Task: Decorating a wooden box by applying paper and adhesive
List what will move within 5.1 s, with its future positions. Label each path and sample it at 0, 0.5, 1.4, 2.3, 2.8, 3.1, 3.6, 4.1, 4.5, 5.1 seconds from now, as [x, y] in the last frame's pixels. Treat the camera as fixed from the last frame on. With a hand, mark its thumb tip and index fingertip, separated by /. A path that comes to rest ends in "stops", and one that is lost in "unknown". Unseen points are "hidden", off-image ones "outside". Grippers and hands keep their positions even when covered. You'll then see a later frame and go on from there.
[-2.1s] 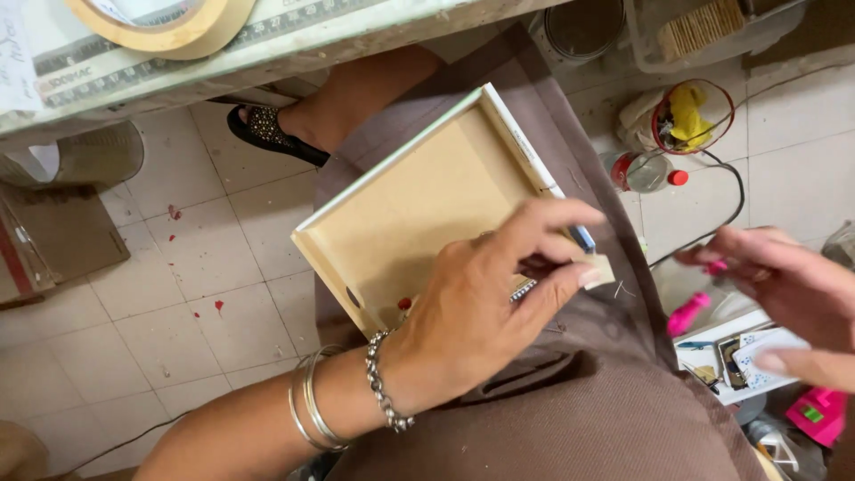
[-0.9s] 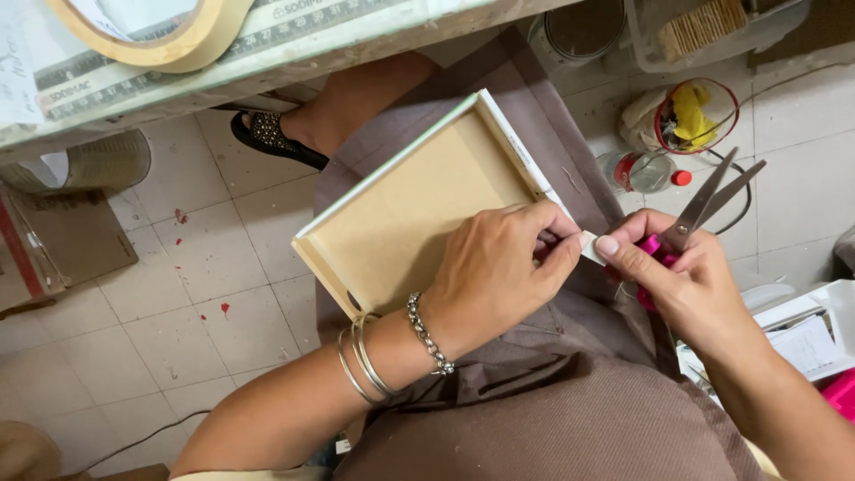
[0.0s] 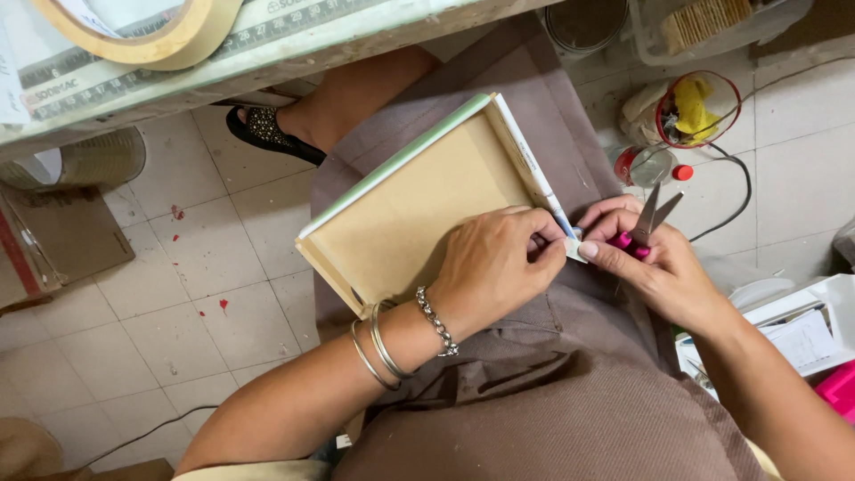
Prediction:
shallow wooden box edged with newspaper: [427, 220] [426, 215] [423, 214] [424, 214] [422, 211] [422, 212] [428, 212] [411, 217] stops
pink-handled scissors: [641, 234] [631, 243] [626, 263] [643, 235] [626, 269] [620, 261] [618, 253] [617, 253] [616, 253] [618, 246]
small piece of masking tape: [574, 250] [571, 237] [566, 246] [565, 239] [562, 243] [557, 247] [561, 238] [551, 245] stops
left hand: [560, 243]/[555, 251] [564, 240]/[554, 239] [561, 240]/[552, 239] [560, 235]/[551, 232] [561, 236]/[550, 234] [557, 239]/[540, 233] [535, 233]/[532, 237] [516, 268]/[519, 273] [509, 266]/[521, 264] [511, 266]/[532, 248]
right hand: [587, 249]/[588, 253] [589, 241]/[585, 237] [582, 256]/[584, 251] [583, 233]/[578, 228] [578, 257]/[572, 239] [578, 254]/[574, 238] [576, 237]/[593, 244] [575, 244]/[587, 259] [570, 250]/[575, 254] [574, 246]/[576, 259]

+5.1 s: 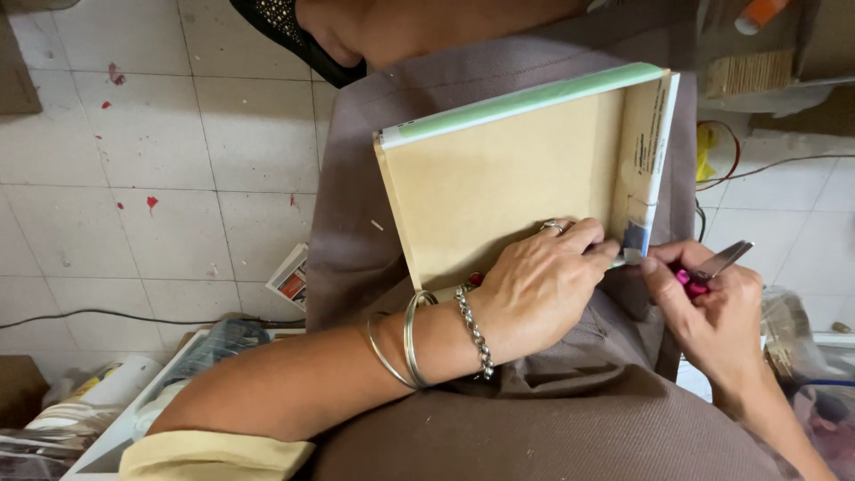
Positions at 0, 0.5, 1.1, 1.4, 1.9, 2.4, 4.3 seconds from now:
shallow wooden box edged with newspaper: [521, 180] [523, 182] [527, 182] [529, 183] [529, 188] [541, 196] hidden
pink-handled scissors: [701, 274] [698, 277] [675, 270] [665, 253] [659, 258] [654, 260] outside
small piece of masking tape: [629, 257] [627, 260] [608, 262] [605, 261] hidden hidden hidden
left hand: [582, 262]/[611, 250] [579, 268]/[599, 272] [578, 254]/[590, 238] [563, 258]/[582, 250] [570, 272]/[579, 279] [438, 252]/[437, 227] [136, 319]/[125, 203]
right hand: [652, 261]/[643, 274] [644, 269]/[645, 272] [629, 263]/[644, 269] [623, 254]/[664, 284] [626, 253]/[664, 282] [623, 261]/[662, 275] outside

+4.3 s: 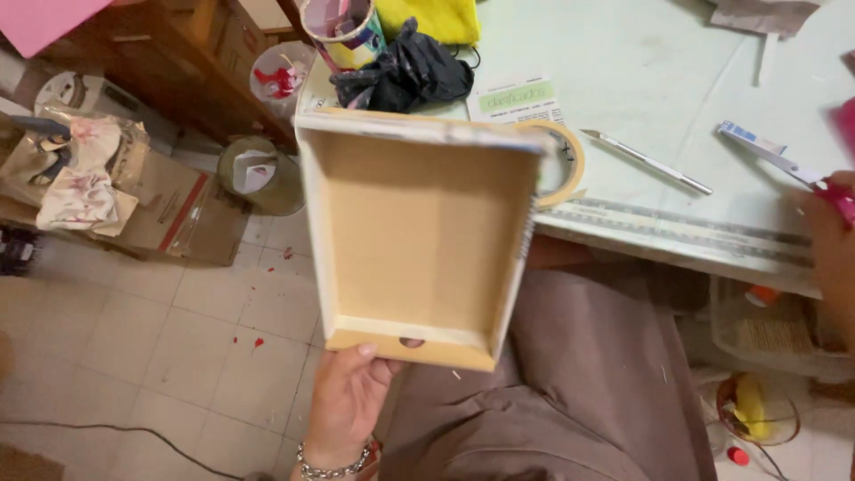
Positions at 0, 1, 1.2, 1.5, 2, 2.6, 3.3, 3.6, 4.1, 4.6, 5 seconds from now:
shallow wooden box edged with newspaper: [417, 240] [557, 98] [628, 110] [626, 213] [593, 133] [534, 136] [617, 148] stops
pink-handled scissors: [808, 179] [784, 154] stops
small newspaper clipping with green stripe: [516, 102] [516, 102] [516, 102] [516, 102] [516, 102] [516, 102] [678, 7] [733, 166] [517, 261] [561, 251] [563, 257]
left hand: [373, 345]/[380, 300] [496, 225]/[467, 179] [508, 215]/[469, 166] [506, 194]/[456, 133] [461, 221]/[450, 179] [487, 208]/[471, 158] [460, 242]/[450, 220] [488, 263]/[476, 240] [457, 262]/[453, 246] [495, 275]/[490, 256] [507, 242]/[521, 234]
right hand: [815, 194]/[828, 179] [625, 167]/[637, 139] [646, 174]/[660, 173] [638, 173]/[656, 175] [637, 172]/[661, 176] [781, 73]/[782, 56] outside [757, 170]/[765, 158] [572, 294]/[572, 286] [597, 256]/[581, 274] [600, 245]/[582, 270]

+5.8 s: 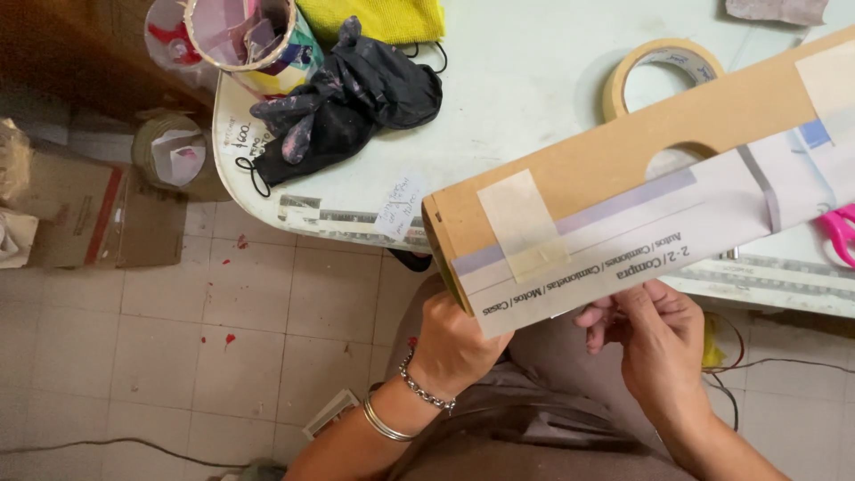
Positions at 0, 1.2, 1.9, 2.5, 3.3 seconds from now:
small newspaper clipping with green stripe: hidden hidden [577, 288] [596, 266] [623, 235]
left hand: [514, 288]/[495, 321] [500, 289]/[486, 323] [511, 286]/[498, 310] [566, 297]/[578, 293] [600, 283]/[638, 275]
right hand: [619, 283]/[600, 313] [642, 285]/[623, 311] [644, 295]/[631, 322] [663, 336]/[647, 365] outside

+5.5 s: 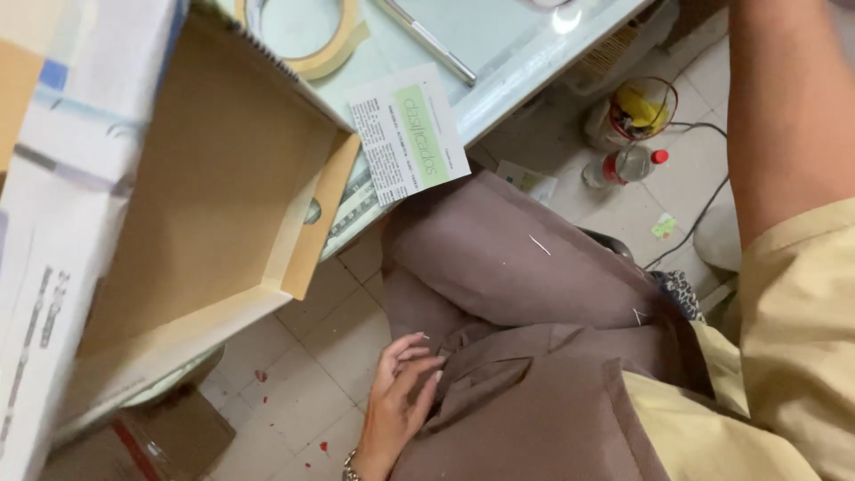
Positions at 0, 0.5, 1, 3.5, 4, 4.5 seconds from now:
left hand: [436, 375]/[440, 358] [487, 312]/[494, 301] [629, 227]/[626, 196] unknown

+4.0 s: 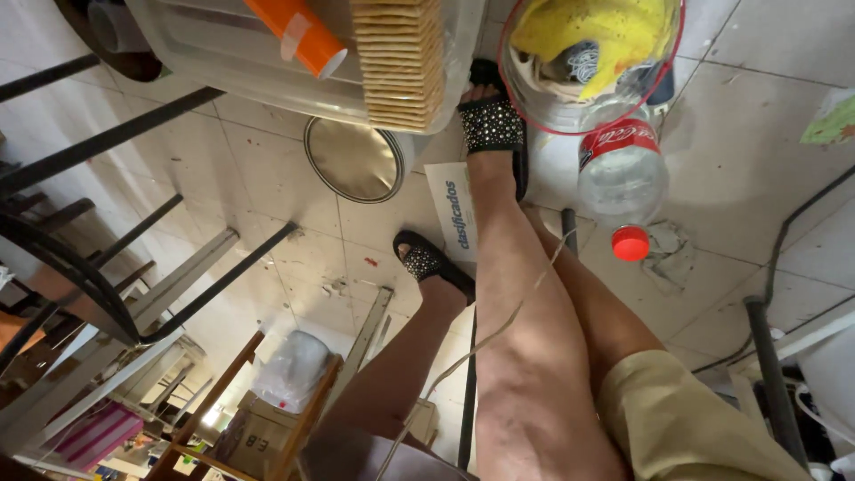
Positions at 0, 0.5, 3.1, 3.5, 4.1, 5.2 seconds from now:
large 'clasificados' newspaper sheet: [454, 214] [463, 311] outside outside outside outside
right hand: [474, 99]/[472, 98] [580, 242]/[574, 242] unknown

